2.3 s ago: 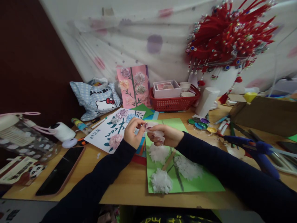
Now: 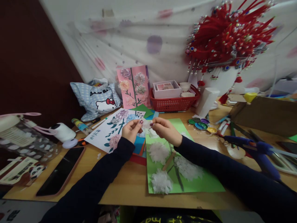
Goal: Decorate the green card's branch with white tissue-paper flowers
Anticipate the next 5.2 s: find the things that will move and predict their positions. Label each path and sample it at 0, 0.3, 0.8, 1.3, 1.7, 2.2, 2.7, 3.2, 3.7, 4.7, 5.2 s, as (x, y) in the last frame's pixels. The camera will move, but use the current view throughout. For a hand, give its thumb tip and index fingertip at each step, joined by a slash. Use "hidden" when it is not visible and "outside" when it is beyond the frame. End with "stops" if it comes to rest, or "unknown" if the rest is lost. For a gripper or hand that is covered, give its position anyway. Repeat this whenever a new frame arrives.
left hand: (144, 122)/(142, 122) (144, 123)/(138, 124) (153, 131)/(141, 132) (151, 128)/(147, 123) (148, 126)/(147, 126) (143, 125)/(141, 125) (150, 130)/(151, 126) (146, 124)/(146, 127) (144, 121)/(142, 123) (152, 132)/(144, 132) (156, 139)/(147, 136)
right hand: (152, 125)/(154, 127) (158, 125)/(162, 123) (149, 127)/(152, 127) (151, 127)/(154, 127) (152, 124)/(155, 124) (153, 121)/(155, 126) (153, 117)/(150, 126) (149, 123)/(150, 131) (148, 124)/(150, 126) (150, 126)/(153, 132) (151, 131)/(152, 135)

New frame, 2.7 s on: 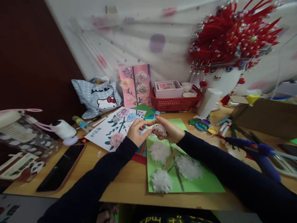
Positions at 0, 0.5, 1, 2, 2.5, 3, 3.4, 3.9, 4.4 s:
left hand: (151, 129)/(152, 125) (147, 123)/(148, 126) (146, 120)/(143, 122) (154, 131)/(145, 131) (157, 139)/(148, 136) (146, 124)/(144, 130) (143, 123)/(144, 126) (157, 136)/(154, 133) (154, 131)/(154, 129)
right hand: (154, 116)/(151, 125) (150, 123)/(151, 130) (149, 123)/(151, 125) (151, 125)/(154, 131) (152, 130)/(153, 135) (154, 129)/(153, 133) (153, 121)/(153, 128) (152, 116)/(150, 129) (151, 117)/(152, 130)

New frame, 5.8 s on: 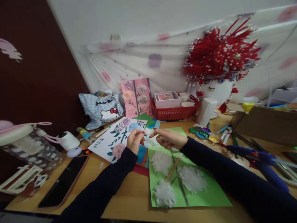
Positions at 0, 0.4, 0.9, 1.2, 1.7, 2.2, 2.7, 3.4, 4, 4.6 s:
thin white tissue piece: (148, 132) (148, 132) (150, 132) (150, 134) (149, 132) (151, 133) (152, 132) (152, 134) (152, 138) (151, 137)
left hand: (144, 133)/(143, 135) (145, 134)/(143, 134) (147, 135)/(145, 136) (148, 138)/(147, 132) (146, 132)/(141, 130) (148, 134)/(141, 129) (145, 133)/(139, 130) (156, 142)/(147, 132) (158, 146)/(151, 135) (151, 138)/(149, 133)
right hand: (152, 133)/(152, 138) (154, 133)/(154, 135) (154, 135)/(154, 135) (153, 134)/(154, 136) (153, 133)/(154, 136) (154, 133)/(156, 135) (157, 133)/(158, 136) (151, 135)/(155, 141) (153, 139)/(154, 141) (154, 137)/(153, 140)

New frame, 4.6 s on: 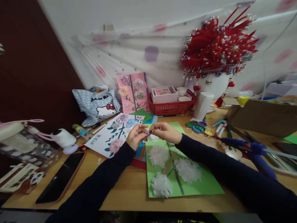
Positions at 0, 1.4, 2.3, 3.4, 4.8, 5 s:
thin white tissue piece: (148, 132) (152, 126) (148, 128) (147, 132) (147, 129) (145, 126)
left hand: (148, 133)/(146, 128) (150, 134)/(151, 126) (147, 131)/(144, 121) (146, 132)/(143, 120) (144, 132)/(143, 122) (140, 129)/(139, 124)
right hand: (151, 131)/(150, 135) (153, 125)/(152, 129) (151, 127)/(152, 129) (150, 130)/(152, 134) (153, 130)/(152, 134) (154, 129)/(153, 133)

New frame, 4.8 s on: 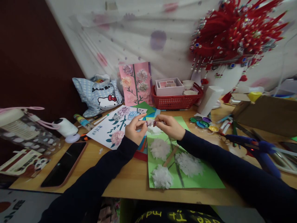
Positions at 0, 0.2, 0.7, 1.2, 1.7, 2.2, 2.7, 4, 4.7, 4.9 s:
thin white tissue piece: hidden hidden hidden hidden hidden (153, 123) (154, 123) (146, 119) stops
left hand: (147, 125)/(146, 115) (143, 122)/(142, 116) (137, 121)/(141, 117) (140, 124)/(144, 119) (156, 130)/(156, 127) (150, 124)/(147, 126) (150, 125)/(148, 127) (140, 120)/(140, 122) stops
right hand: (156, 123)/(155, 127) (157, 122)/(156, 126) (160, 121)/(158, 126) (159, 113)/(157, 121) (157, 116)/(153, 117) (158, 124)/(156, 117) (153, 125)/(153, 123) (156, 121)/(160, 121) (157, 123)/(154, 118) (156, 116)/(160, 121)

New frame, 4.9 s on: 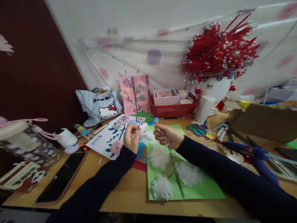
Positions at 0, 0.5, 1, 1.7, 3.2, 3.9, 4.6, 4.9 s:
thin white tissue piece: (144, 127) (147, 131) (150, 130) (148, 131) (145, 129) (145, 135) (146, 133) (148, 137)
left hand: (140, 128)/(138, 129) (141, 130)/(140, 129) (148, 131)/(148, 129) (152, 134)/(145, 136) (138, 127)/(139, 131) (134, 127)/(133, 130) (138, 130)/(138, 132) (139, 128)/(138, 132)
right hand: (153, 124)/(158, 130) (150, 130)/(155, 132) (151, 127)/(151, 132) (149, 131)/(153, 134) (153, 131)/(153, 131) (156, 132)/(154, 134) (152, 131)/(154, 133) (154, 128)/(155, 128)

